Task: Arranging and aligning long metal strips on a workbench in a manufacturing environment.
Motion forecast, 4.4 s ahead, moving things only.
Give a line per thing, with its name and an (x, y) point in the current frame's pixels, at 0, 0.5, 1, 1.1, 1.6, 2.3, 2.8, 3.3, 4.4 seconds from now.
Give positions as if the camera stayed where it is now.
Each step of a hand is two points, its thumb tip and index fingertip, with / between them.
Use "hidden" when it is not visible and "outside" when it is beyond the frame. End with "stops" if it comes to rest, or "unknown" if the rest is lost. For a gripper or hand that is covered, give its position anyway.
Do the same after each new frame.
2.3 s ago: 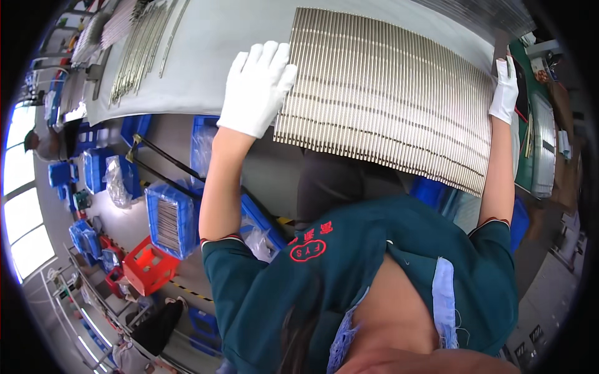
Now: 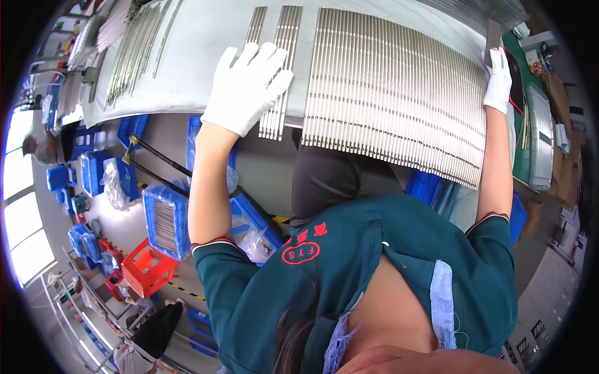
left hand: (278, 84)/(288, 73) (304, 92)/(320, 82) (309, 95)/(325, 83) (314, 96)/(327, 84) (347, 98)/(350, 69) (327, 101)/(341, 90) (331, 101)/(344, 89) (334, 102)/(350, 88) (357, 106)/(379, 96)

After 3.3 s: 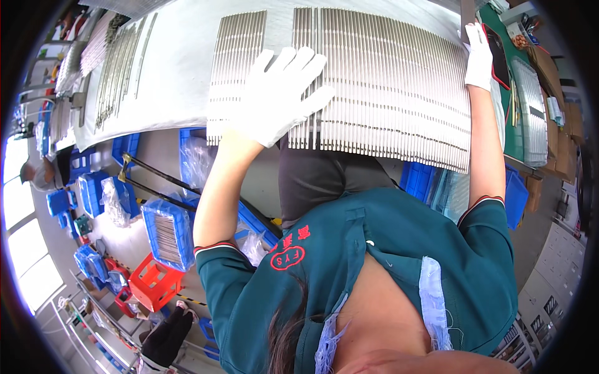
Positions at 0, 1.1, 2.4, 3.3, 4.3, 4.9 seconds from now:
row of shiny metal rods: (351, 82) (364, 84) (374, 88) (374, 90) (295, 77) (314, 73)
gray-brown rectangular block: (467, 17) (468, 24) hidden (473, 37) hidden hidden
left hand: (311, 100)/(327, 85) (335, 102)/(356, 89) (358, 110)/(367, 83) (344, 105)/(340, 72) (371, 112)/(367, 76) (400, 119)/(397, 79)
right hand: (470, 36)/(469, 23) (466, 28)/(469, 21) (462, 21)/(465, 17) (491, 29)/(477, 19) (480, 22)/(467, 15) (468, 18)/(460, 9)

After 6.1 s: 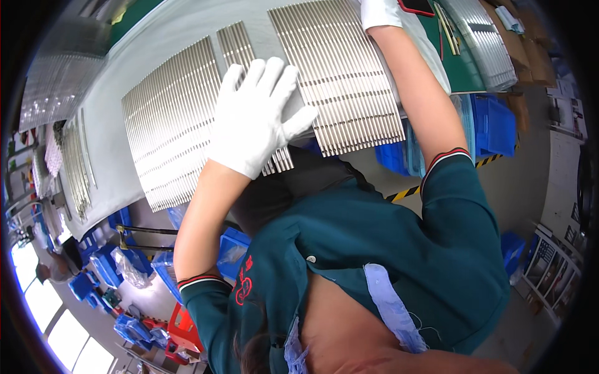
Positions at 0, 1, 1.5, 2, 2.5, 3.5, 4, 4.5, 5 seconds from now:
row of shiny metal rods: (201, 112) (215, 107) (237, 98) (222, 100) (236, 95) (245, 99) stops
left hand: (313, 110)/(291, 72) (328, 101)/(315, 67) (361, 104)/(349, 59) (320, 110)/(311, 68) (340, 105)/(331, 64) (329, 168)/(328, 124) (364, 167)/(370, 131) (346, 172)/(349, 134) (330, 168)/(328, 128)

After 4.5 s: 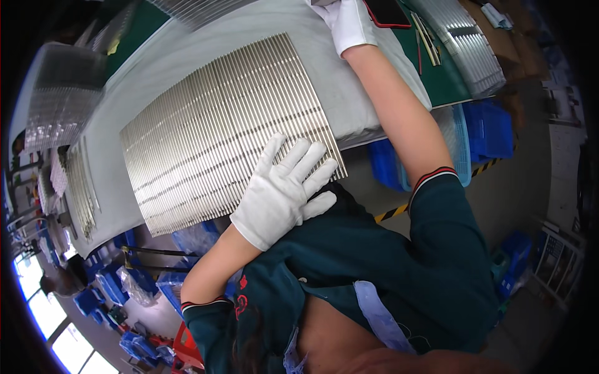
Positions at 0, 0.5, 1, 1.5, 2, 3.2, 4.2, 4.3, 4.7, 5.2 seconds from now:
row of shiny metal rods: (229, 129) (229, 133) (230, 132) (232, 130) (225, 134) (220, 141) (239, 122) (235, 125) (235, 126) (209, 139)
gray-brown rectangular block: (323, 2) (319, 1) outside (318, 0) outside outside outside outside outside outside
left hand: (329, 198)/(330, 161) (313, 195)/(308, 156) (347, 189)/(345, 147) (320, 198)/(315, 156) (294, 201)/(279, 162) (329, 196)/(326, 154) (296, 200)/(279, 161) (283, 204)/(264, 167) (297, 201)/(284, 164) (262, 210)/(232, 177)

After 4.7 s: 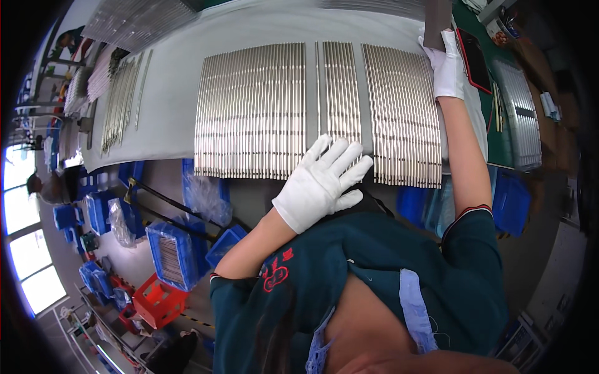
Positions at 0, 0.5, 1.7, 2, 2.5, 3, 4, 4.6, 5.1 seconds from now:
row of shiny metal rods: (332, 108) (303, 107) (332, 106) (331, 106) (329, 108) (332, 108) (326, 107) stops
gray-brown rectangular block: (436, 24) (439, 25) (442, 27) (444, 28) (443, 30) (444, 29) (446, 29) (447, 30) (450, 31)
left hand: (357, 197)/(364, 159) (319, 193)/(310, 150) (312, 187)/(295, 146) (297, 186)/(278, 146) (323, 192)/(313, 154) (301, 189)/(286, 151) (300, 190)/(273, 147) (259, 175)/(224, 145) (256, 170)/(218, 137)
right hand: (445, 29)/(434, 24) (449, 32)/(433, 29) (451, 32)/(440, 27) (452, 32)/(441, 27) (451, 32)/(441, 27) (451, 32)/(441, 27) (453, 32)/(442, 30) (455, 33)/(445, 29) (459, 37)/(446, 32)

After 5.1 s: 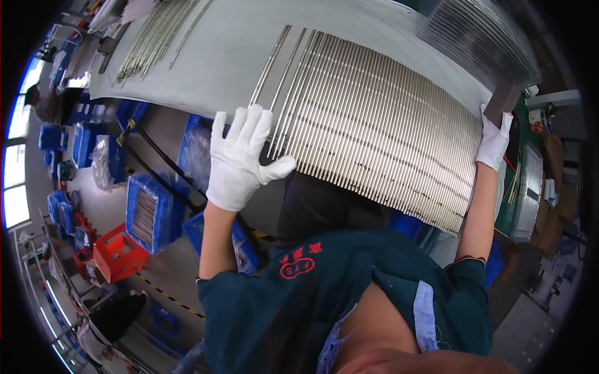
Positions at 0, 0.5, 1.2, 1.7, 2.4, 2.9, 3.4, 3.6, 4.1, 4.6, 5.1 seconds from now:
left hand: (295, 162)/(266, 112) (318, 183)/(313, 141) (428, 296)/(419, 304) (362, 164)/(381, 146) (318, 197)/(347, 187) (323, 176)/(307, 119) (298, 161)/(268, 110) (313, 173)/(288, 116) (287, 159)/(260, 111) (328, 186)/(310, 128) (320, 180)/(297, 126)

